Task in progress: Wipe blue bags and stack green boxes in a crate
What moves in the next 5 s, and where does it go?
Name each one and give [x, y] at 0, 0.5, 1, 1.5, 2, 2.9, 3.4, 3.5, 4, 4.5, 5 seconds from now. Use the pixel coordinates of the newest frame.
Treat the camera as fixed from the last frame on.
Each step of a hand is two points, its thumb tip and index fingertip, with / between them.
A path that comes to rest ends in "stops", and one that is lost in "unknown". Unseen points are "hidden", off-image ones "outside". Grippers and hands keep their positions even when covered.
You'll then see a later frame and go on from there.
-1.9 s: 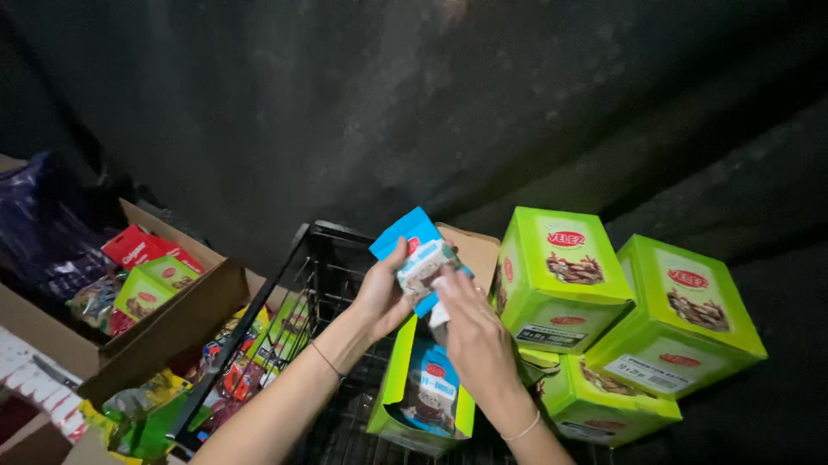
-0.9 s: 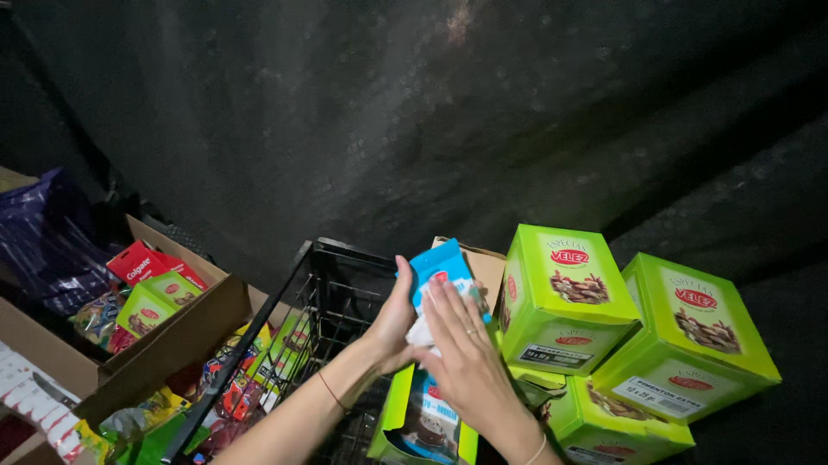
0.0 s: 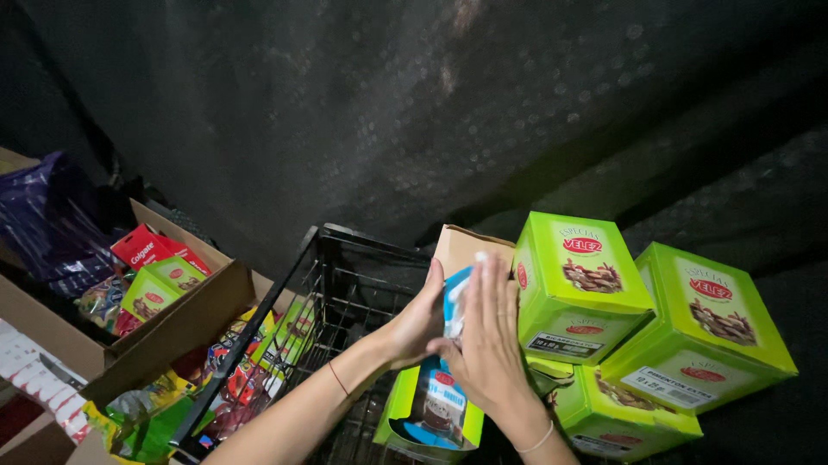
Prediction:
blue spice bag: [457, 297] [455, 273] [443, 266] [452, 272] [436, 262] [430, 255] [450, 266] [453, 267] [456, 285] [461, 277] [459, 296]
white wipe: [459, 307] [439, 318] [448, 303] [496, 329] [490, 334] [436, 352] [434, 346] [442, 337] [485, 350] [423, 334] [455, 331]
left hand: [442, 269]/[508, 288] [422, 256]/[484, 274] [373, 246]/[469, 242] [452, 276]/[449, 278] [420, 247]/[454, 236] [408, 240]/[460, 234] [417, 247]/[481, 265] [416, 248]/[479, 265] [430, 257]/[483, 270] [395, 246]/[471, 237] [461, 284]/[501, 281]
right hand: [430, 356]/[477, 270] [411, 359]/[449, 281] [414, 353]/[462, 278] [475, 324]/[477, 326] [478, 328]/[489, 305] [454, 335]/[423, 316] [477, 353]/[428, 299] [483, 349]/[443, 291] [485, 331]/[505, 306] [397, 390]/[423, 301] [415, 364]/[474, 279]

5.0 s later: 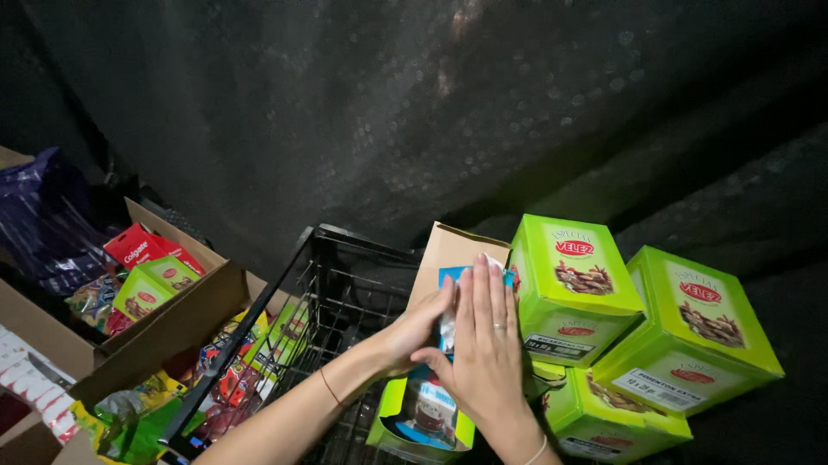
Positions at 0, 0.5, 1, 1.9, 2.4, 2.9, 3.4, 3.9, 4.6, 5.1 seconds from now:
blue spice bag: [453, 294] [437, 262] [460, 299] [431, 381] [426, 402] [431, 408] [431, 408] hidden hidden hidden
white wipe: [449, 329] [444, 326] [477, 325] [464, 334] [437, 382] [447, 375] [531, 382] [537, 375] [541, 374] [536, 378]
green Velez box: [422, 413] [422, 413] [422, 413] [418, 406] [418, 407] [417, 408] [427, 406] [430, 381] [424, 368] [440, 307]
left hand: [455, 283]/[495, 282] [391, 248]/[439, 222] [463, 301]/[485, 254] [440, 280]/[424, 253] [441, 279]/[434, 257] [407, 247]/[434, 258] [461, 297]/[459, 330] [431, 452]/[448, 429] [424, 453]/[418, 428] [438, 355]/[439, 344]
right hand: [408, 362]/[468, 278] [409, 355]/[450, 284] [436, 344]/[459, 319] [443, 351]/[464, 348] [436, 403]/[436, 388] [422, 388]/[431, 376] [531, 368]/[515, 370] [542, 362]/[525, 374] [545, 357]/[529, 370] [538, 360]/[523, 369]

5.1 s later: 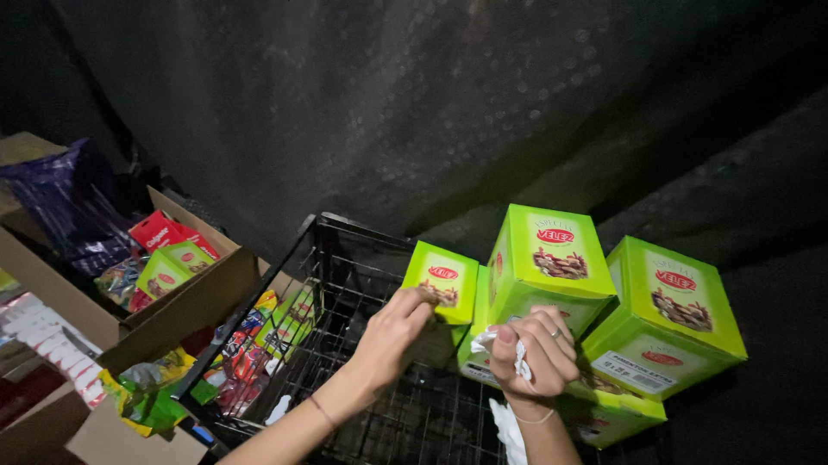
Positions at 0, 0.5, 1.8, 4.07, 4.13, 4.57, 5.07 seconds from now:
white wipe: [507, 353] [483, 356] hidden hidden outside hidden hidden
green Velez box: [290, 322] [290, 322] [367, 320] [428, 398] [430, 394] [436, 391] [435, 376]
left hand: [428, 336]/[429, 325] [424, 341]/[433, 327] [373, 352]/[389, 330] [409, 453]/[403, 427] [390, 444]/[399, 419] [398, 430]/[401, 398] unknown
right hand: [507, 334]/[498, 346] [478, 339]/[478, 357] unknown

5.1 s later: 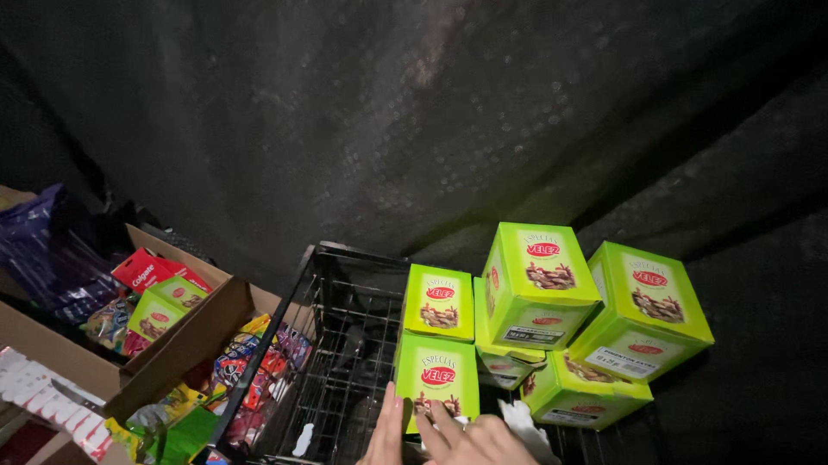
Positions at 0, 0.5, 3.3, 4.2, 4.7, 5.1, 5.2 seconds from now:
white wipe: hidden hidden [536, 452] [558, 458] stops
green Velez box: [439, 305] [439, 305] [431, 311] [649, 205] [658, 237] [640, 234] [637, 233]
green Velez box: [436, 385] [444, 401] [452, 414] stops
right hand: [424, 455]/[420, 417] [508, 381]/[449, 351] [525, 461]/[523, 436] [637, 400]/[710, 336] [665, 290]/[705, 217] [672, 299]/[728, 224] [672, 313]/[721, 236]

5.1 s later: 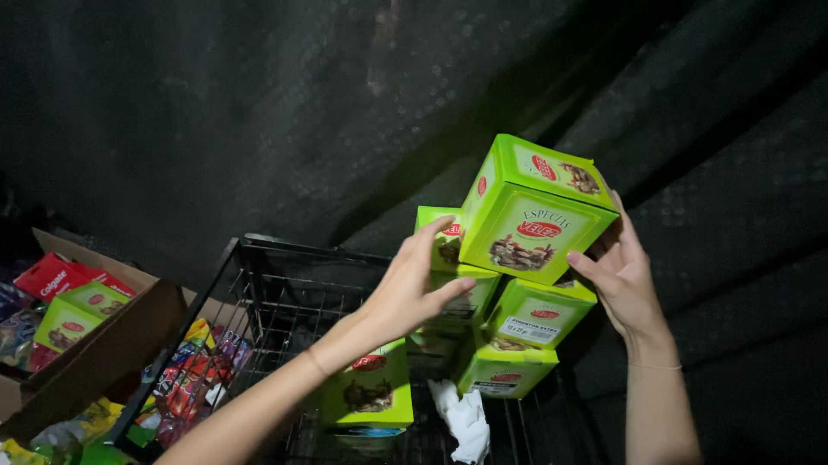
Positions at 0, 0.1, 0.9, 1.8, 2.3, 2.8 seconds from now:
green Velez box: [367, 390] [367, 390] [358, 394] [355, 382] stops
blue spice bag: hidden hidden [358, 376] [358, 376] [358, 376] [356, 353]
left hand: [472, 292]/[455, 223] [448, 305]/[430, 233] [344, 335]/[364, 331] [335, 321]/[344, 323] [334, 322]/[337, 308] [334, 320]/[337, 308]
right hand: [564, 268]/[608, 200] [566, 281]/[605, 211] [408, 423]/[406, 387] [414, 394]/[408, 366] [344, 423]/[350, 380] [361, 390]/[358, 369]

